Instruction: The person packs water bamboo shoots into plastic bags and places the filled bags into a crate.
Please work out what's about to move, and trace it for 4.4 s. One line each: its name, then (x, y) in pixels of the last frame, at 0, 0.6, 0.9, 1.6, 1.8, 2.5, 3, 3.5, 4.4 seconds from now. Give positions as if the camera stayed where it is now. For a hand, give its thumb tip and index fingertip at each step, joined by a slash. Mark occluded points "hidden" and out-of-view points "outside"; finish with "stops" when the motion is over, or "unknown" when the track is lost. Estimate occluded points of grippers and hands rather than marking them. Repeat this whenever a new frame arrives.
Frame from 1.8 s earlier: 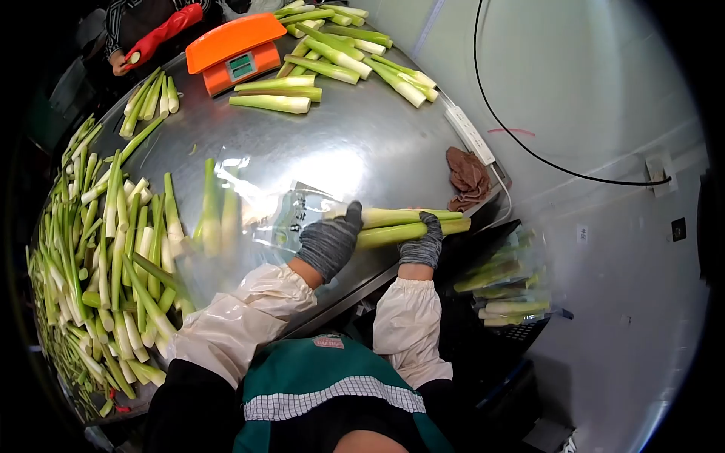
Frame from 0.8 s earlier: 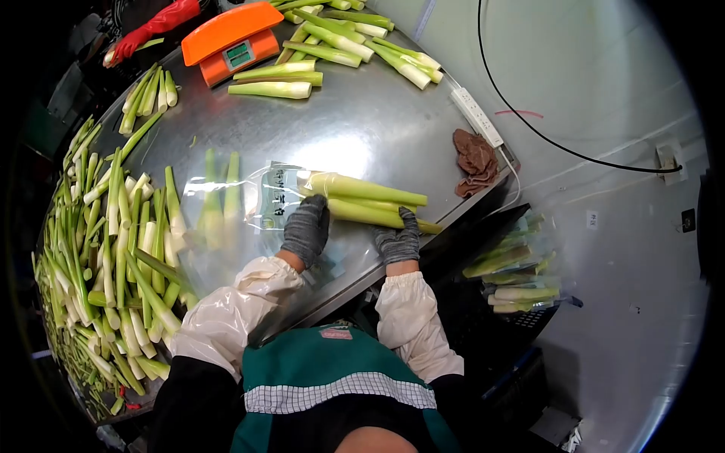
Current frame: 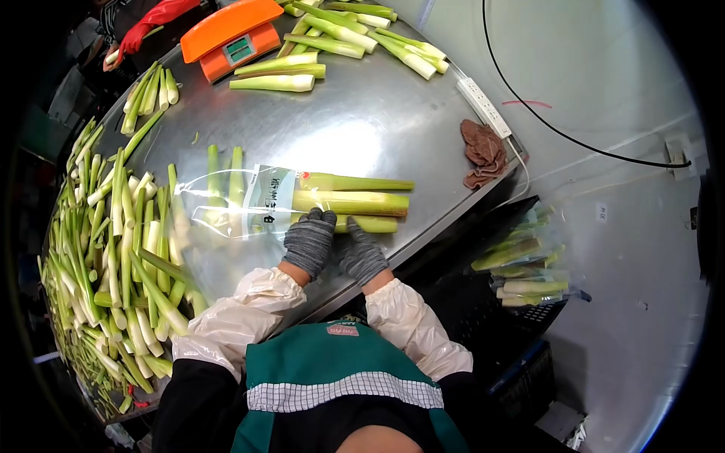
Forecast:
bunch of water bamboo shoots: (346, 203) (333, 208) (325, 208) (329, 232) (326, 237) (364, 195) (361, 157) (376, 136) (346, 139)
clear printed plastic bag: (270, 202) (268, 205) (266, 207) (259, 222) (243, 213) (258, 162) (278, 171) (290, 163) (347, 156)
left hand: (325, 233)/(326, 220) (317, 242)/(310, 237) (319, 235)/(317, 231) (308, 257)/(300, 252) (287, 223)/(280, 222) (262, 129)/(272, 148) (261, 140)/(252, 153) (256, 129)/(251, 142) (280, 93)/(267, 109)
right hand: (350, 219)/(339, 216) (381, 227)/(368, 176) (357, 237)/(355, 196) (327, 204)/(320, 196) (322, 214)/(315, 207) (348, 214)/(356, 193) (350, 183)/(346, 180) (370, 165)/(373, 160) (423, 121)/(421, 113)

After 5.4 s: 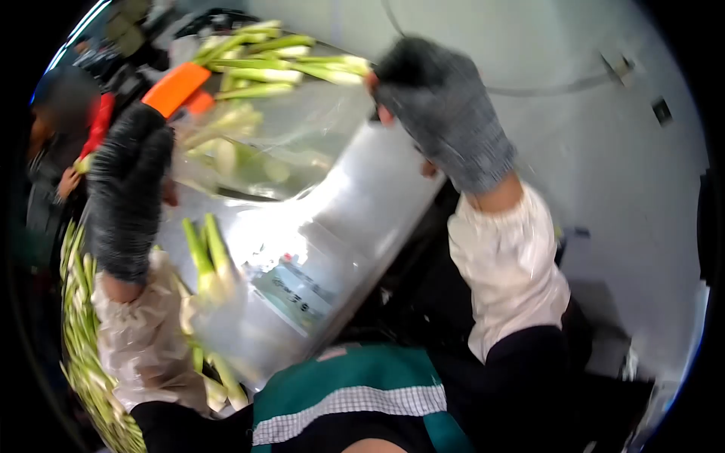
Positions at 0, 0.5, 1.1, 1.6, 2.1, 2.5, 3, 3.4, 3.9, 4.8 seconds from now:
bunch of water bamboo shoots: (240, 156) (561, 219) (507, 237) (508, 244) stops
clear printed plastic bag: (261, 147) (571, 223) (513, 233) stops
clear printed plastic bag: hidden hidden hidden hidden (271, 283) (271, 283) (283, 283) (280, 286) (260, 257) (198, 220)
left hand: (174, 133)/(180, 118) (557, 144)/(554, 128) (528, 202)/(520, 200) (523, 213)/(520, 196) (310, 301)/(281, 276) (294, 292)/(284, 279) (288, 293)/(264, 279) (285, 298)/(280, 293) (268, 289)/(270, 281) (186, 261)/(189, 251)
right hand: (381, 83)/(377, 78) (642, 241)/(646, 230) (547, 243)/(558, 239) (520, 253)/(518, 251) (389, 261)/(389, 252) (334, 254)/(338, 243) (322, 266)/(323, 270) (312, 277)/(322, 275) (271, 303)/(278, 293) (246, 270)/(245, 265)

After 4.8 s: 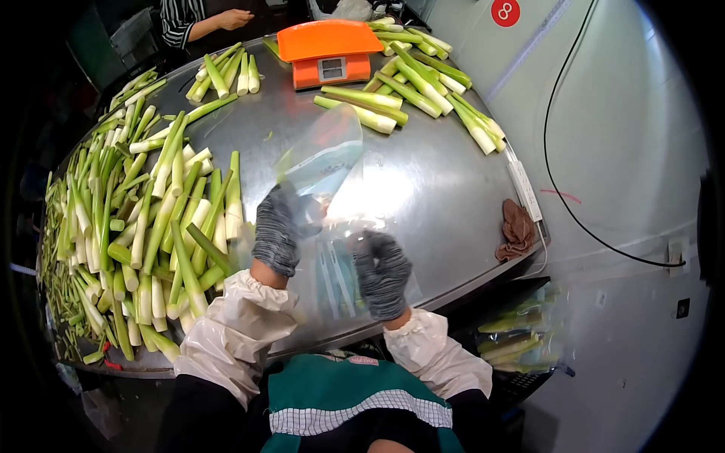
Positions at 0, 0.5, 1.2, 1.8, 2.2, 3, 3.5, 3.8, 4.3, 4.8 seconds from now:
bunch of water bamboo shoots: (365, 106) (359, 104) (412, 108) (442, 230) (443, 246) (409, 251) (389, 247) (389, 255) (373, 252) (373, 252)
clear printed plastic bag: (321, 168) (236, 156) (284, 148) (336, 214) (338, 225) (342, 207) (322, 205) (316, 207) (313, 215) (326, 206)
left hand: (300, 196)/(305, 188) (198, 152)/(194, 133) (256, 120)/(256, 116) (395, 183)/(386, 185) (398, 212)/(392, 212) (386, 244)/(390, 236) (372, 245)/(373, 235) (355, 262)/(359, 250) (353, 266)/(361, 254) (357, 265)/(363, 255)
right hand: (360, 245)/(361, 241) (352, 125)/(354, 85) (399, 73)/(404, 67) (497, 223)/(497, 223) (483, 259)/(490, 251) (442, 276)/(434, 261) (422, 273)/(410, 259) (452, 291)/(438, 277) (397, 293)/(408, 264) (386, 296)/(405, 270)

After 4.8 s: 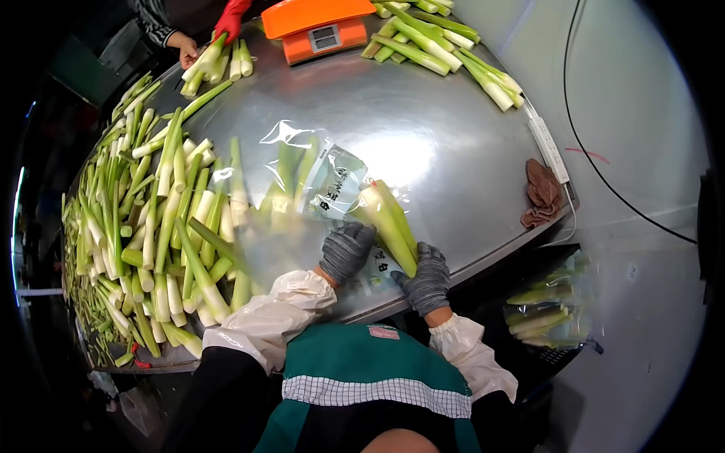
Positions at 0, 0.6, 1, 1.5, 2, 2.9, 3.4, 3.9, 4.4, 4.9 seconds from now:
bunch of water bamboo shoots: (387, 224) (378, 219) (375, 215) (373, 215) (375, 216) (373, 227) (408, 143) (391, 109) (557, 287) (544, 368)
clear printed plastic bag: (331, 181) (333, 160) (342, 149) (358, 152) (356, 151) (364, 154) (385, 123) (403, 90) (571, 282) (555, 365)
left hand: (368, 241)/(373, 230) (335, 182)/(339, 191) (352, 183)/(357, 179) (374, 207)/(355, 209) (362, 203)/(353, 179) (354, 210)/(347, 198) (358, 113)/(357, 126) (323, 28)/(336, 27) (628, 316)/(627, 279) (595, 347)/(588, 344)
right hand: (402, 272)/(422, 243) (403, 271)/(416, 244) (386, 271)/(407, 240) (378, 254)/(394, 227) (399, 205)/(400, 181) (390, 208)/(392, 210) (433, 129)/(439, 131) (514, 55)/(515, 62) (564, 360)/(632, 330) (565, 365)/(578, 366)

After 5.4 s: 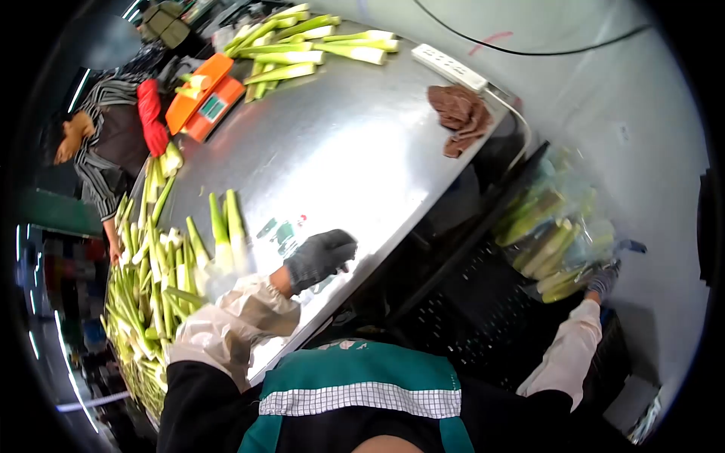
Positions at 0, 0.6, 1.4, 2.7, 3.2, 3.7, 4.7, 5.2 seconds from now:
bunch of water bamboo shoots: (360, 46) (360, 46) (360, 46) (360, 46) (351, 43) (370, 54) (366, 228) (364, 211)
clear printed plastic bag: (278, 238) (278, 238) (274, 263) (217, 163) (189, 188) (203, 179) (251, 224) (261, 220)
single water bamboo shoot: hidden hidden hidden hidden hidden hidden (375, 246) (366, 223)
left hand: (352, 248)/(354, 248) (317, 286)/(288, 251) (288, 289)/(283, 265) (207, 228)/(203, 220) (153, 205)/(150, 202) (172, 192)/(167, 184) (285, 218)/(283, 231) (299, 238)/(297, 244)
right hand: (600, 262)/(619, 258) (358, 243)/(357, 225) (330, 254)/(334, 254) (188, 229)/(198, 217) (336, 59)/(335, 27) (344, 49)/(349, 40) (384, 196)/(379, 183) (384, 198)/(390, 189)

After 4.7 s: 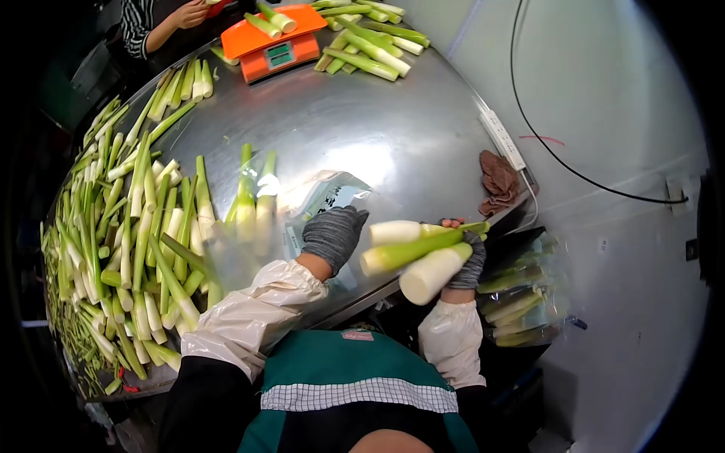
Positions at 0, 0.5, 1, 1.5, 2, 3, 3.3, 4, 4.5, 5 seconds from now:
bunch of water bamboo shoots: (419, 249) (406, 231) (411, 225) (401, 222) (400, 212) (405, 230) stops
clear printed plastic bag: (317, 204) (324, 204) (328, 192) (339, 199) (333, 202) (326, 212) (344, 216) (352, 217) stops
single water bamboo shoot: (439, 270) (414, 243) (407, 245) (394, 245) (435, 261) (397, 249) (417, 249) (466, 264) (457, 274) (394, 249)
left hand: (367, 216)/(351, 226) (364, 238)/(353, 241) (389, 233)/(385, 230) (383, 227)/(384, 223) (375, 216)/(369, 215) (358, 243)/(353, 243) (376, 252)/(370, 239) (356, 266)/(367, 212) (408, 282)/(429, 264) (174, 310)/(169, 308)
right hand: (464, 234)/(462, 222) (440, 230)/(446, 224) (427, 227)/(437, 216) (418, 222)/(426, 207) (464, 239)/(461, 239) (411, 241)/(403, 240) (436, 239)/(425, 241) (500, 268)/(487, 266) (495, 269)/(479, 268) (440, 232)/(424, 233)

